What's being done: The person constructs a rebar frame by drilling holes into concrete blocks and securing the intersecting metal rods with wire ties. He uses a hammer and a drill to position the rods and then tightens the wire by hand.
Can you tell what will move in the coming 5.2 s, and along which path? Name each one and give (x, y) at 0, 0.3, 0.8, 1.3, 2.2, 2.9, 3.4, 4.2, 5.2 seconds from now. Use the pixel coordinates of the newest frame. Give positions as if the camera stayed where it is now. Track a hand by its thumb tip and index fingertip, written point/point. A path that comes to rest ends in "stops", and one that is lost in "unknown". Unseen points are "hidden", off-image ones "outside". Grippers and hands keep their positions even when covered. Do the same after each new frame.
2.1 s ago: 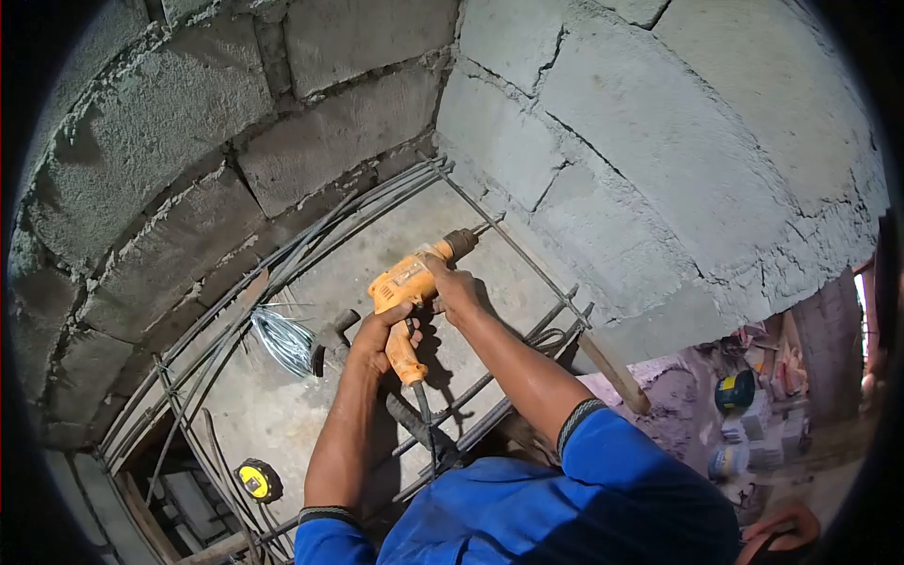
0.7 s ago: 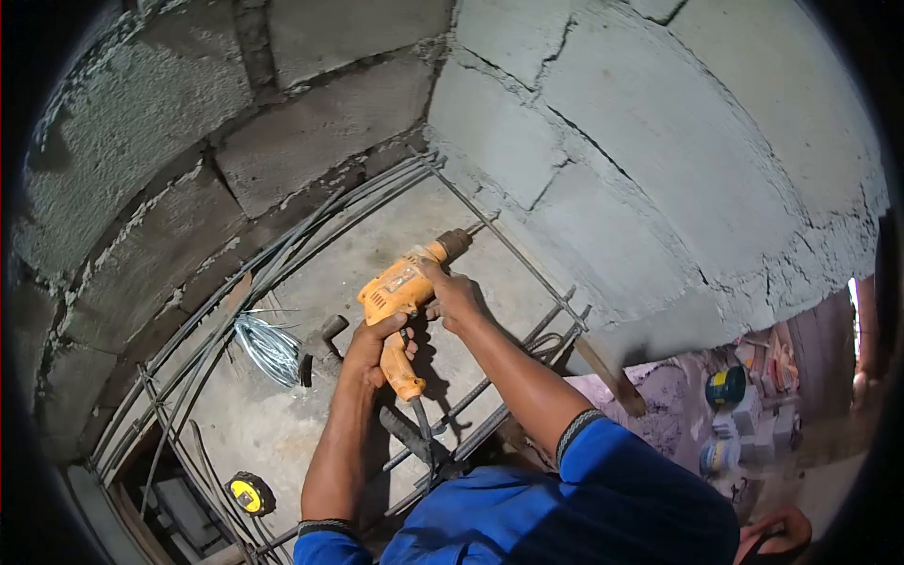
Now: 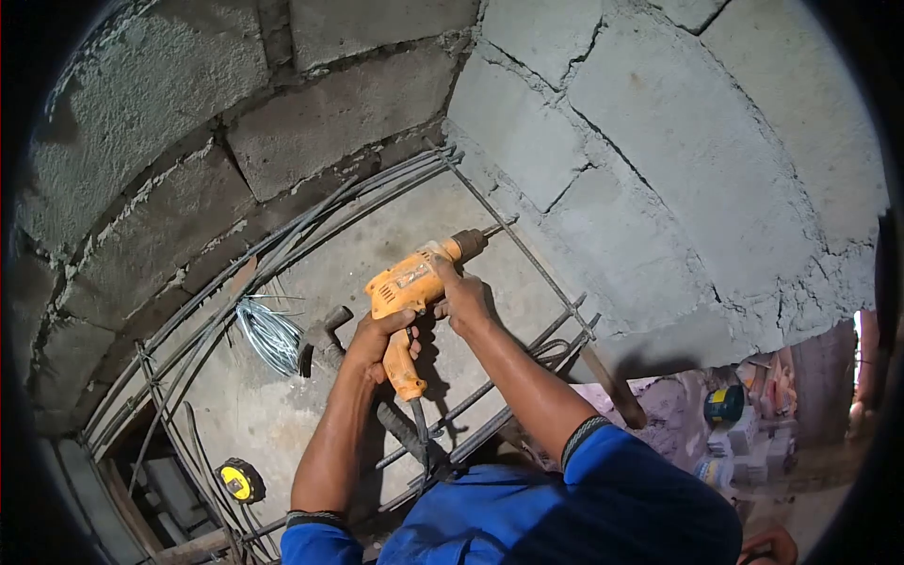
right hand: (437, 258)/(430, 274) (438, 256)/(434, 278) (438, 256)/(435, 278) (441, 256)/(437, 281) (444, 255)/(440, 279) (447, 253)/(443, 277) (451, 252)/(446, 278) (453, 259)/(441, 289) (451, 263)/(440, 284)

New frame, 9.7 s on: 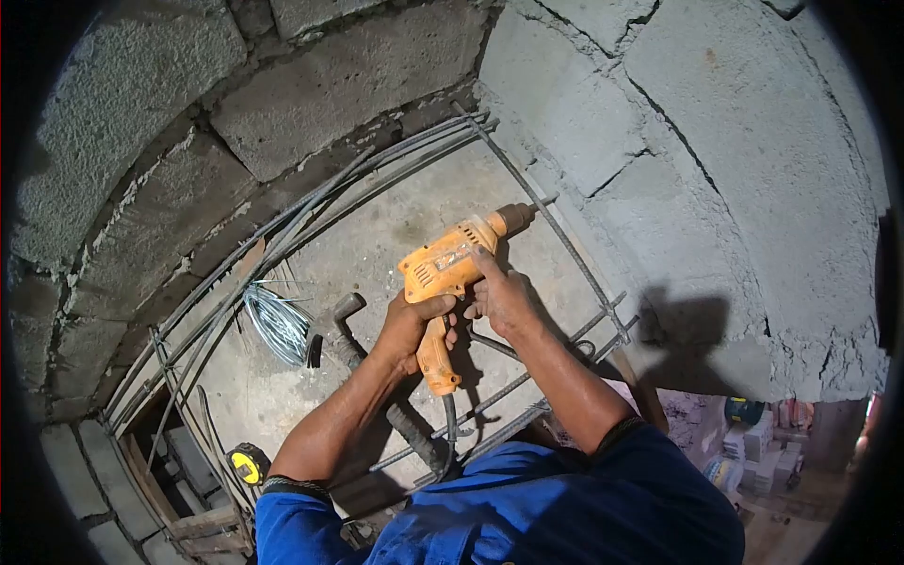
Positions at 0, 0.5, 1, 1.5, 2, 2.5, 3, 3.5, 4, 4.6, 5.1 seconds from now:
orange electric drill: (442, 266) (443, 266) (445, 265) (445, 257) (395, 288) (362, 311) (397, 300) (394, 297) (396, 297) (383, 315) (384, 317)
long straight rebar rod: (237, 299) (237, 299) (237, 299) (237, 299) (237, 299) (237, 299) (237, 299) (235, 294) (233, 318) (193, 385) (199, 463)
left hand: (453, 300)/(449, 289) (453, 299)/(448, 287) (453, 297)/(448, 288) (444, 297)/(447, 288) (395, 338)/(404, 326) (372, 393)/(347, 347) (225, 412)/(209, 397) (193, 379)/(180, 369) (180, 407)/(177, 403) (157, 509)/(153, 505) outside
right hand: (479, 251)/(471, 274) (481, 249)/(468, 270) (481, 249)/(469, 271) (476, 248)/(469, 273) (426, 287)/(433, 306) (374, 299)/(360, 292) (379, 300)/(388, 289) (375, 289)/(396, 294) (385, 294)/(416, 326) (391, 319)/(416, 317) (432, 337)/(446, 318)

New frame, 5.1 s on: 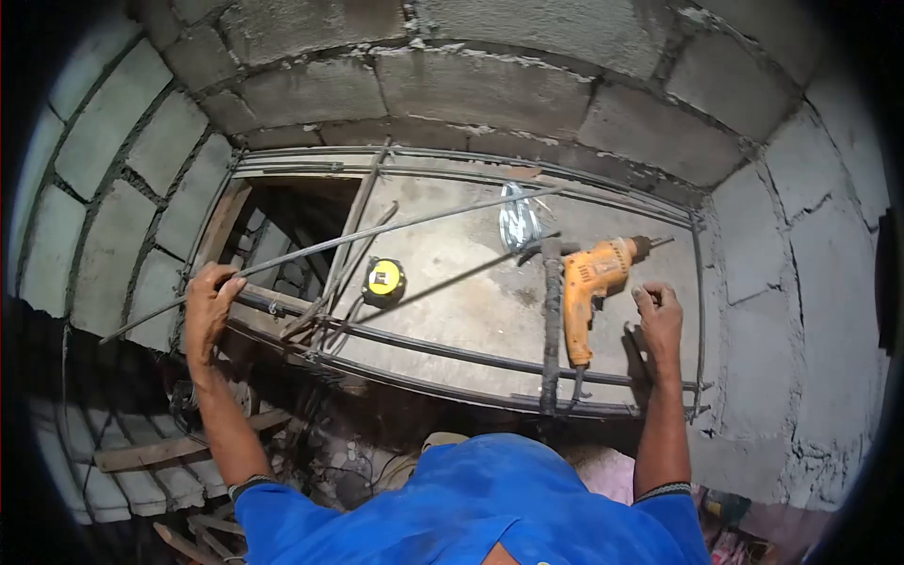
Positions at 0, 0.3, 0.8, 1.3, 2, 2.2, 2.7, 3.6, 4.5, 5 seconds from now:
long straight rebar rod: (307, 251) (316, 307) (282, 324) (213, 366) (124, 414) (97, 397) (97, 279) (174, 274) (194, 240) (191, 237)
left hand: (240, 282)/(234, 274) (254, 329)/(242, 320) (207, 366)/(180, 336) (111, 401)/(108, 372) unknown
right hand: (635, 291)/(643, 290) (632, 306)/(646, 291) (517, 397)/(532, 390) (432, 379)/(444, 360) (596, 296)/(609, 288) (603, 300)/(614, 290) (594, 316)/(602, 308) (591, 319)/(600, 311) (566, 312)/(592, 295) (564, 312)/(590, 293)

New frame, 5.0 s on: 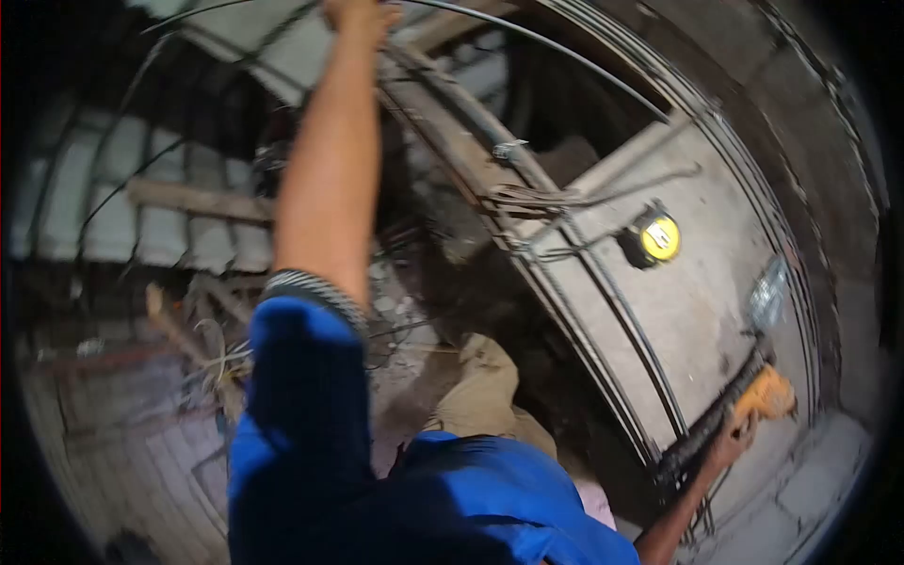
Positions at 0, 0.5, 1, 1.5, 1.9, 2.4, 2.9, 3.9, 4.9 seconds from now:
orange electric drill: (764, 394) (764, 394) (764, 394) (768, 397) (787, 458) (636, 400) (356, 349) (137, 313) (262, 141)
long straight rebar rod: (424, 3) (432, 17) (424, 15) (457, 15) (421, 5) outside stops
left hand: outside outside/(365, 12) outside/(374, 12) outside/(442, 8) (429, 15)/(437, 26) (390, 493)/(512, 511) (287, 390)/(322, 367) (148, 335)/(161, 302) (260, 139)/(268, 141)
right hand: (733, 407)/(754, 409) (731, 413)/(753, 412) (742, 415)/(742, 408) (737, 413)/(741, 410) (756, 489)/(754, 479) (540, 556)/(581, 487) (368, 429)/(373, 401) (421, 448)/(413, 383) (356, 278)/(392, 262)

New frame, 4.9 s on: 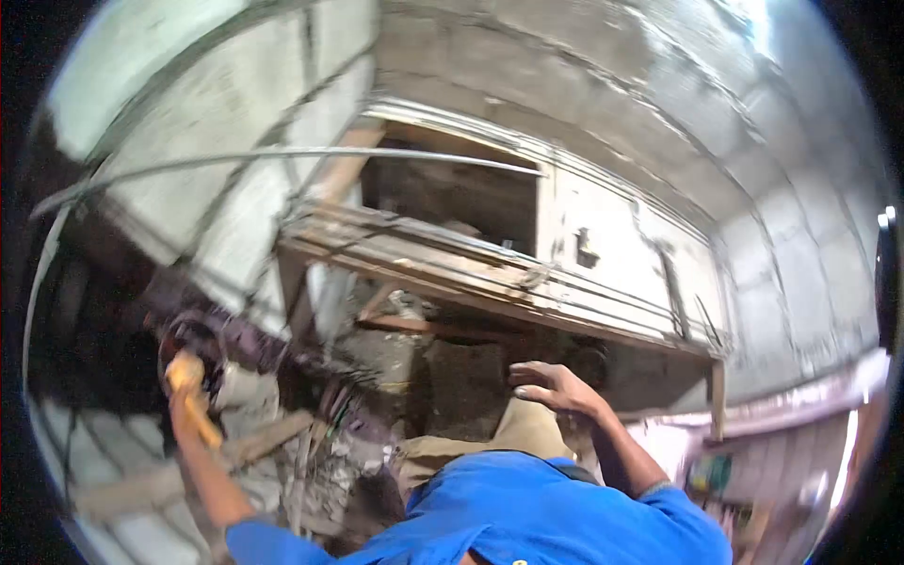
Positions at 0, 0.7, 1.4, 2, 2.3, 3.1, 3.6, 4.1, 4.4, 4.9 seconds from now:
orange electric drill: (185, 379) (199, 381) (208, 373) stops
long straight rebar rod: (275, 153) (275, 153) (275, 153) (401, 182) (407, 181) (461, 261) (487, 229) (502, 211) (531, 209) (518, 219)
hooked metal bending bar: (544, 266) (544, 266) (556, 248) (624, 244) (698, 269) (691, 255) stops
yellow and black tape measure: (588, 246) (588, 246) (588, 246) (588, 246) (588, 246) (588, 246) (597, 252) (605, 271) stops
left hand: (186, 377)/(193, 376) (199, 390)/(193, 386) (437, 227)/(435, 197) (421, 152)/(405, 155) (439, 148)/(418, 154) (477, 246)/(461, 258) (489, 229)/(484, 224) (499, 218)/(498, 211) (523, 214)/(522, 209) (511, 215)/(497, 217)
right hand: (519, 392)/(513, 369) (586, 304)/(590, 292) (562, 239)/(571, 256) (637, 236)/(631, 242) (705, 267)/(701, 269) (641, 232)/(641, 227) (604, 258)/(598, 237) (576, 202)/(567, 191) (596, 208)/(591, 205) (621, 198)/(629, 189)

